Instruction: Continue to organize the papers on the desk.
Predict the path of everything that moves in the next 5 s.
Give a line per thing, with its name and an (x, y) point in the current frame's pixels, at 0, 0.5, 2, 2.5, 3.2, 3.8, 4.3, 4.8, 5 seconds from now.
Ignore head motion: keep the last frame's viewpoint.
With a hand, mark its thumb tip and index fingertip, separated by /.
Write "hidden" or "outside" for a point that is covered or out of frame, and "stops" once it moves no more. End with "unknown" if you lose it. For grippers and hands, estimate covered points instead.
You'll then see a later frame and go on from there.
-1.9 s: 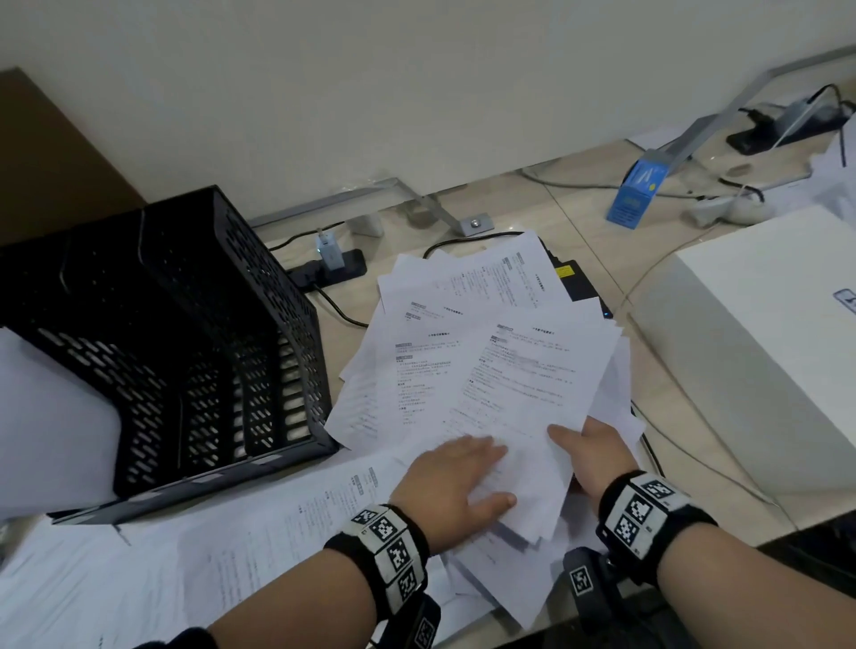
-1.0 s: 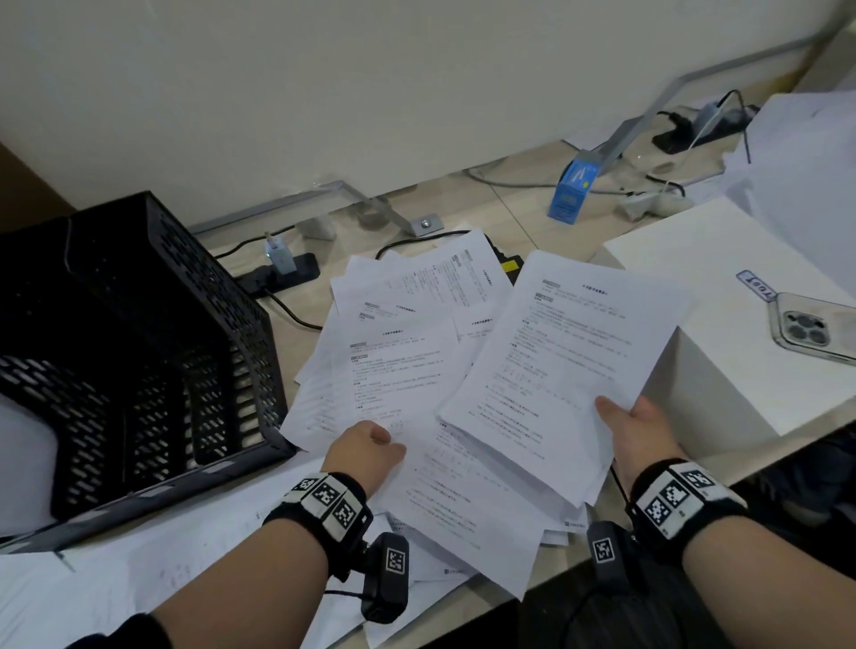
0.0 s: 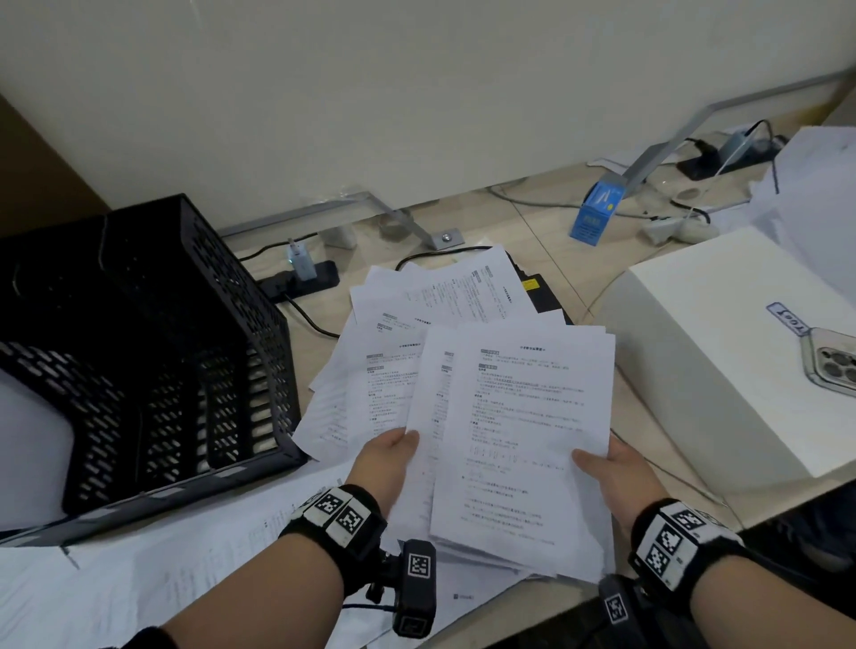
stack of printed worksheets: (519, 446) (470, 417) (458, 429) (484, 436) (602, 422) (554, 444) (531, 438) (538, 412) (542, 402)
left hand: (422, 430)/(431, 438) (400, 439)/(409, 426) (405, 449)/(402, 433) (447, 465)/(443, 455) (426, 428)/(439, 408) (461, 453)/(482, 430) (472, 446)/(466, 420) (364, 459)/(394, 400) (361, 470)/(387, 411)
right hand: (575, 455)/(564, 440) (517, 435)/(516, 416) (501, 434)/(495, 424) (525, 459)/(521, 446) (647, 456)/(640, 449) (598, 461)/(594, 447) (572, 446)/(568, 432) (572, 421)/(572, 409) (574, 414)/(575, 401)

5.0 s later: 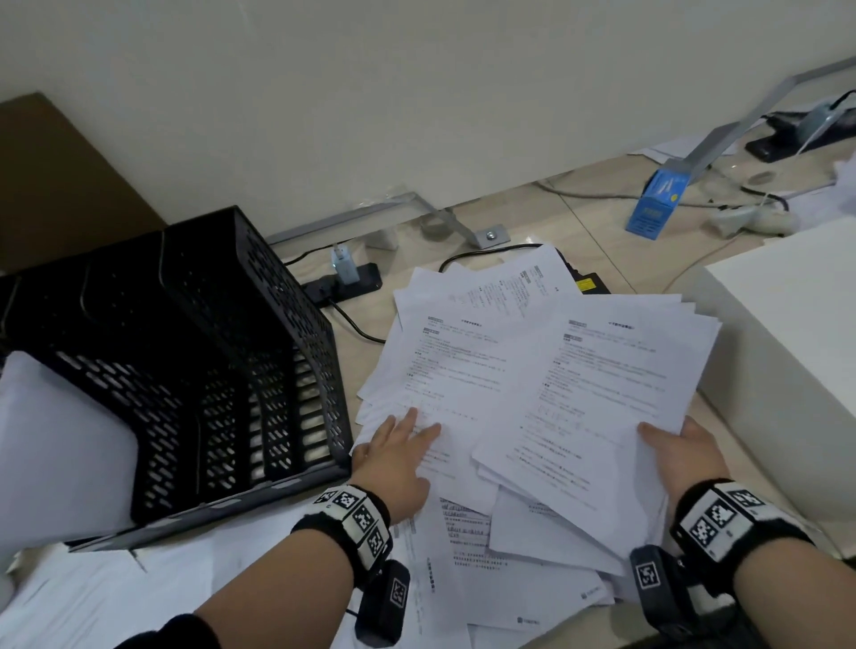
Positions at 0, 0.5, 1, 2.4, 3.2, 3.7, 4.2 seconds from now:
stack of printed worksheets: (602, 412) (635, 400) (610, 429) (603, 396) (546, 414) (542, 420) (415, 386)
printed worksheet: (451, 375) (445, 387) (514, 348) hidden hidden hidden hidden
printed worksheet: (515, 285) (515, 285) hidden (526, 326) hidden hidden hidden
left hand: (413, 482)/(437, 420) (465, 487)/(470, 428) (491, 437)/(517, 400) (490, 405)/(475, 375) (547, 490)/(553, 500) (466, 419)/(473, 422) (398, 417)/(394, 421)
right hand: (640, 427)/(639, 412) (674, 422)/(676, 408) (651, 431)/(640, 420) (625, 423)/(622, 410) (590, 436)/(584, 413) (593, 433)/(585, 412) (650, 431)/(641, 432)

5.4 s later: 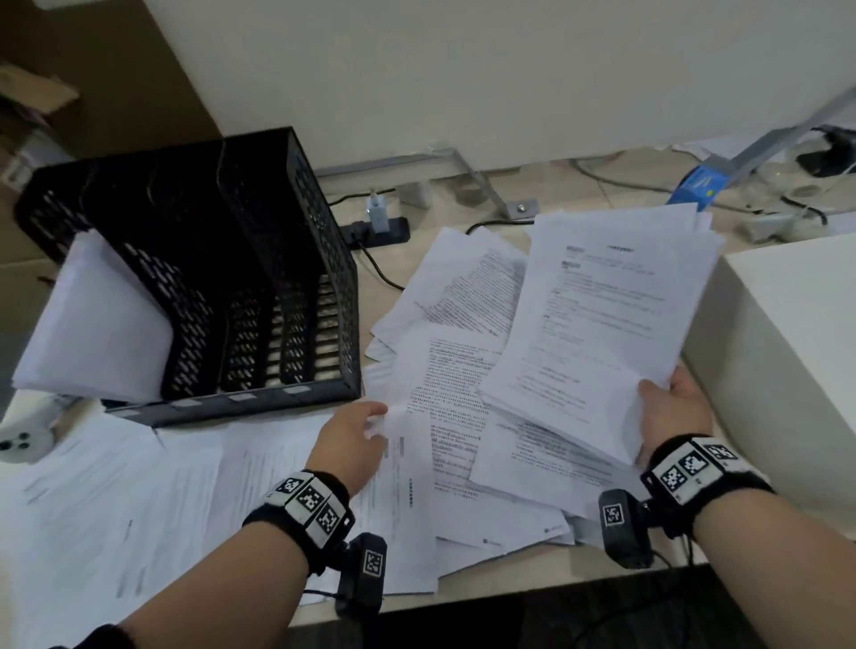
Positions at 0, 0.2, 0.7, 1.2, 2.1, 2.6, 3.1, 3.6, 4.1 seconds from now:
stack of printed worksheets: (602, 335) (600, 341) (584, 348) (564, 352) (497, 390) (488, 373) (397, 385) (314, 378) (249, 340)
printed worksheet: (328, 495) (328, 495) (326, 497) (453, 434) hidden hidden hidden hidden hidden
printed worksheet: (134, 515) (134, 515) (134, 515) (134, 515) (134, 515) (134, 515) (134, 515) outside outside
left hand: (378, 433)/(384, 408) (399, 465)/(373, 396) (384, 438)/(373, 407) (384, 354)/(389, 358) (442, 385)/(440, 368) (355, 428)/(361, 424) (183, 540)/(112, 539) (105, 582)/(103, 556) outside
right hand: (643, 387)/(638, 361) (644, 390)/(640, 367) (639, 395)/(629, 372) (605, 398)/(596, 376) (582, 380)/(563, 376) (510, 411)/(515, 396) (430, 411)/(441, 408) (347, 416)/(355, 407) (274, 381)/(299, 372)

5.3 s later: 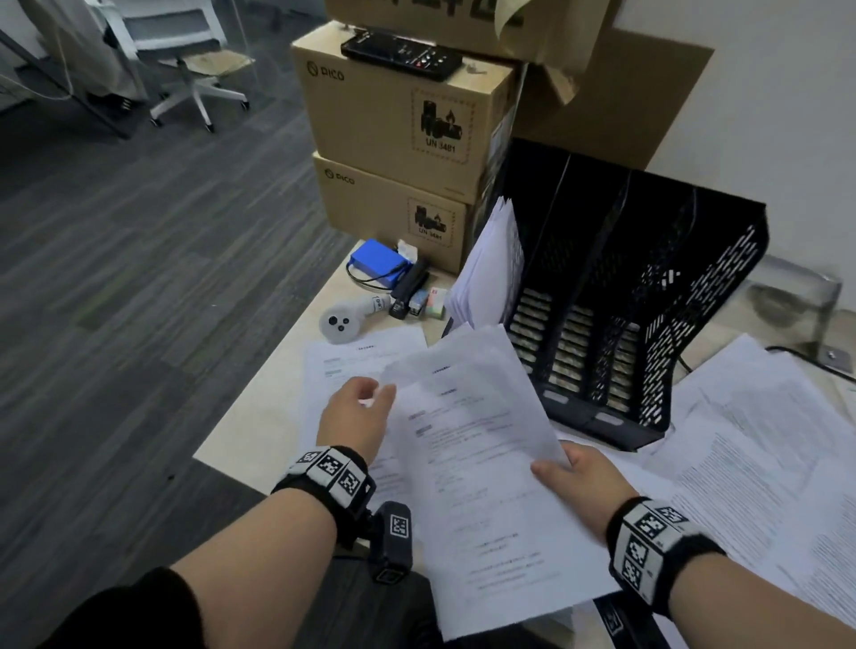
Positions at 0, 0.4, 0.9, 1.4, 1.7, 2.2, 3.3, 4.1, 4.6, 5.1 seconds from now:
stack of printed worksheets: (492, 482) (489, 475) (537, 446) (560, 450) (576, 469) (616, 500) outside outside outside outside
printed worksheet: (361, 375) (361, 375) (374, 428) (359, 468) (462, 491) hidden hidden hidden hidden hidden
left hand: (389, 385)/(380, 385) (344, 438)/(298, 414) (315, 447)/(323, 483) (311, 518)/(311, 509) (393, 524)/(397, 513) (544, 502)/(553, 497) (755, 481)/(770, 469) (774, 467)/(769, 457) (791, 518)/(781, 490) (841, 513)/(829, 486)
right hand: (533, 464)/(525, 464) (529, 452)/(522, 455) (580, 445)/(571, 440) (613, 448)/(606, 437) (615, 465)/(601, 458) (680, 494)/(678, 486) outside outside outside outside

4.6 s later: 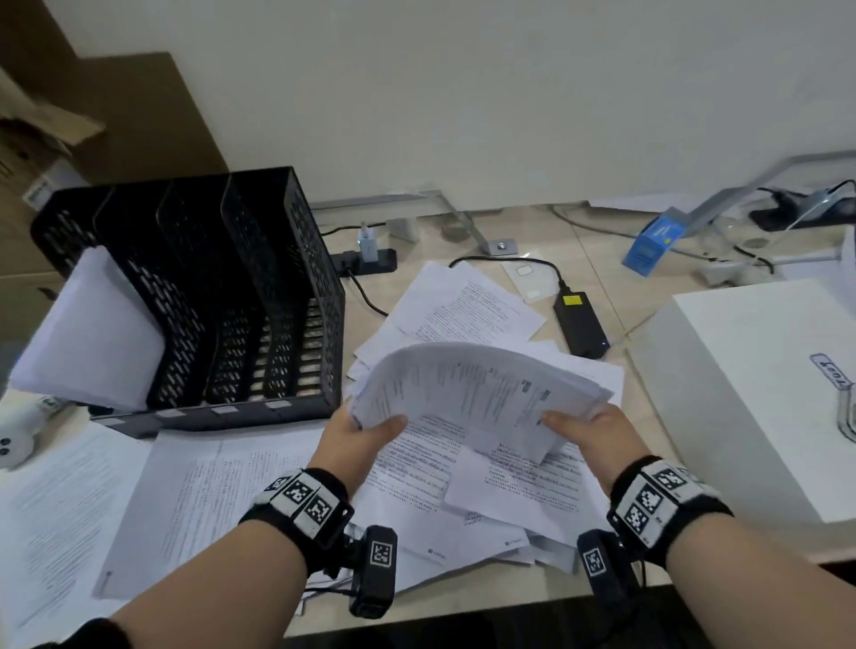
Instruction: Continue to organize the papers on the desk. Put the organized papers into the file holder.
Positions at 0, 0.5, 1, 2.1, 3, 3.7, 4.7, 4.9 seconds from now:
stack of printed worksheets: (479, 391) (498, 391) (498, 381) (269, 372) (195, 303) (172, 302) (152, 305) (152, 305)
left hand: (403, 416)/(398, 396) (417, 395)/(420, 375) (421, 395)/(421, 380) (166, 418)/(183, 403) (165, 361)/(174, 332) (170, 392)/(192, 358) (188, 444)/(190, 456) (216, 489)/(227, 483)
right hand: (544, 416)/(542, 405) (555, 417)/(554, 413) (551, 413)/(551, 409) (296, 334)/(283, 330) (152, 273)/(141, 275) (126, 282)/(139, 272) (356, 412)/(354, 418) (365, 439)/(363, 448)

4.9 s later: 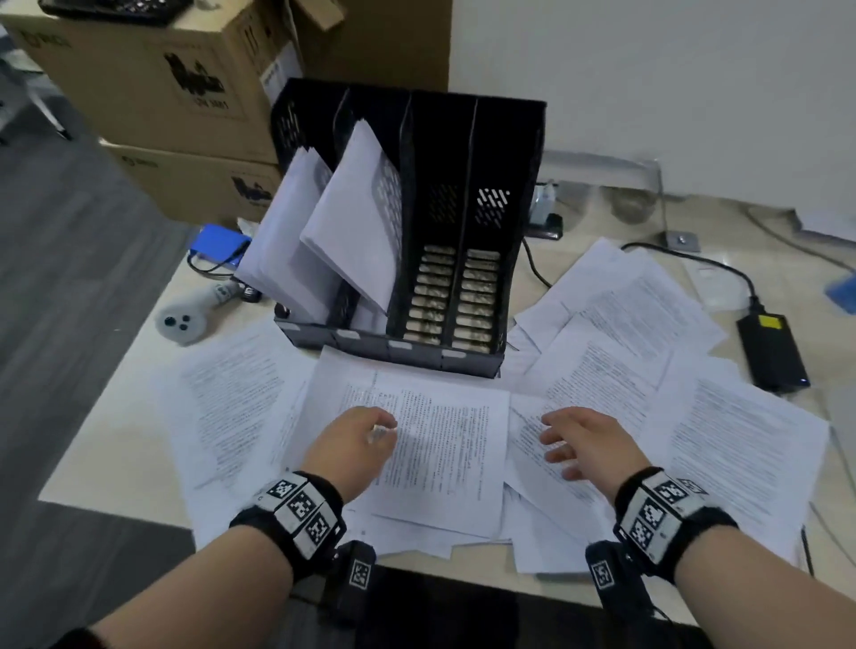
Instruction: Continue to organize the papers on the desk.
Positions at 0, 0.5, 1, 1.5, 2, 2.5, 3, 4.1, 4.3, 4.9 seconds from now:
densely printed paper sheets: (415, 444) (415, 444) (419, 452) (425, 492) (405, 470) (413, 497) (462, 449) (577, 538) (596, 542) (691, 497)
left hand: (392, 426)/(397, 422) (283, 521)/(276, 516) (313, 485)/(321, 489) (292, 522)/(306, 514) (268, 471)/(276, 469) (288, 470)/(285, 457) (366, 437)/(372, 444) (546, 458)/(536, 393) (605, 493)/(574, 429) (652, 445)/(644, 458)
right hand: (551, 418)/(542, 425) (529, 424)/(528, 426) (504, 419)/(505, 410) (452, 433)/(442, 406) (447, 423)/(438, 425) (447, 440)/(453, 451) (611, 368)/(586, 393) (719, 540)/(716, 551) (718, 551)/(724, 560) (785, 546)/(770, 534)

